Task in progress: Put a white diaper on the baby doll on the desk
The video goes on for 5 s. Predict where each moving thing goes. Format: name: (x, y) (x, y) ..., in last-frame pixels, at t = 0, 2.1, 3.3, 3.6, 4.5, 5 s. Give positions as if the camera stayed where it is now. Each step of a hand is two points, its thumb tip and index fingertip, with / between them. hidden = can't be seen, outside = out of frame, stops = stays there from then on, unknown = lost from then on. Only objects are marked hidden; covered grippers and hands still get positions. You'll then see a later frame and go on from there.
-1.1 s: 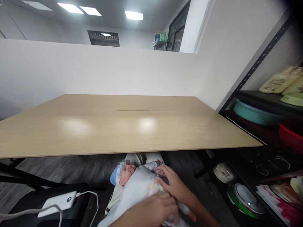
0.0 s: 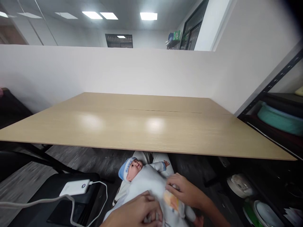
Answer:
baby doll in white outfit: (155, 195) (147, 200) (159, 205) (158, 170) (155, 148) (156, 123)
white diaper: (173, 205) (170, 177) hidden hidden hidden hidden
left hand: (160, 225)/(160, 221) (174, 219)/(174, 202) (130, 211)/(127, 197) (135, 154)/(129, 142) (131, 137)/(131, 130) (139, 118)/(136, 116)
right hand: (167, 188)/(168, 195) (177, 171)/(178, 170) (175, 175)/(171, 159) (178, 145)/(178, 139) (180, 139)/(180, 134) (171, 119)/(172, 118)

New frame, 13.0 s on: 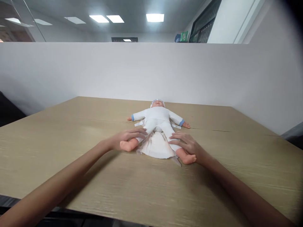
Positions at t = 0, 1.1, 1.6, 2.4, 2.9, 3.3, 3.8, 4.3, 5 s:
baby doll in white outfit: (158, 120) (157, 117) (157, 117) (158, 129) stops
white diaper: (157, 140) (157, 138) (158, 121) (158, 137) (159, 139) (159, 139) (158, 139) (158, 137) (156, 140)
left hand: (139, 149)/(147, 140) (148, 145)/(149, 145) (153, 109)/(152, 113) (150, 119)/(150, 118) (175, 134)/(173, 128) (173, 136)/(172, 128) (170, 136)/(171, 123) (141, 130)/(141, 126) (136, 126)/(131, 132)
right hand: (180, 146)/(169, 143) (172, 147)/(166, 145) (167, 112)/(165, 116) (180, 128)/(180, 131) (179, 140)/(186, 142) (180, 127)/(184, 135) (168, 130)/(167, 128) (171, 140)/(166, 127) (140, 137)/(143, 137)

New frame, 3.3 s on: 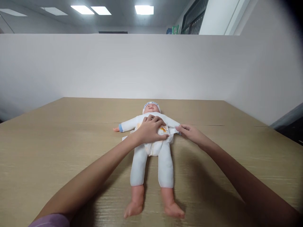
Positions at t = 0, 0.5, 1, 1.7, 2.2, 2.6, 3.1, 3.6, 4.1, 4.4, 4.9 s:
left hand: (168, 136)/(167, 127) (165, 137)/(165, 122) (133, 131)/(133, 127) (128, 128)/(123, 135) (143, 124)/(138, 130) (145, 117)/(142, 126) (143, 124)/(141, 126) (147, 164)/(145, 163) (150, 149)/(140, 151) (147, 149)/(143, 150) (148, 150)/(143, 153)
right hand: (175, 126)/(180, 134) (162, 130)/(161, 128) (166, 141)/(161, 128) (133, 139)/(136, 139) (141, 130)/(150, 129) (144, 124)/(149, 130) (148, 126)/(151, 127) (157, 166)/(157, 164) (157, 153)/(156, 152) (157, 158)/(154, 151) (154, 158)/(154, 152)

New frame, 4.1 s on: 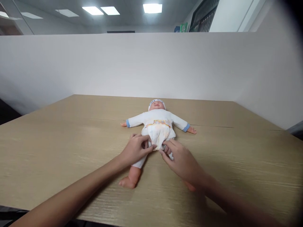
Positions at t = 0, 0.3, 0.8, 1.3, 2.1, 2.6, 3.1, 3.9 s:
left hand: (157, 146)/(147, 148) (154, 147)/(150, 147) (155, 147)/(150, 149) (154, 146)/(149, 142) (153, 142)/(152, 144) (150, 137)/(149, 141) (148, 136)/(148, 140) (141, 123)/(138, 117)
right hand: (163, 151)/(162, 150) (163, 155)/(161, 149) (161, 156)/(161, 150) (164, 148)/(168, 144) (167, 146)/(167, 146) (166, 146)/(166, 145) (166, 145)/(168, 146) (175, 124)/(179, 118)

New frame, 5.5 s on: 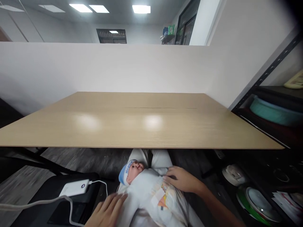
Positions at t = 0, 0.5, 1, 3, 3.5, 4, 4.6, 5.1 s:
baby doll in white outfit: (154, 194) (153, 191) (153, 195) (149, 189) (149, 196) (150, 198) (150, 199) (139, 199)
white diaper: (169, 203) (169, 203) (167, 208) hidden hidden hidden (164, 158) (164, 158)
right hand: (164, 178)/(163, 182) (171, 172)/(171, 177) (162, 182)/(157, 184) unknown

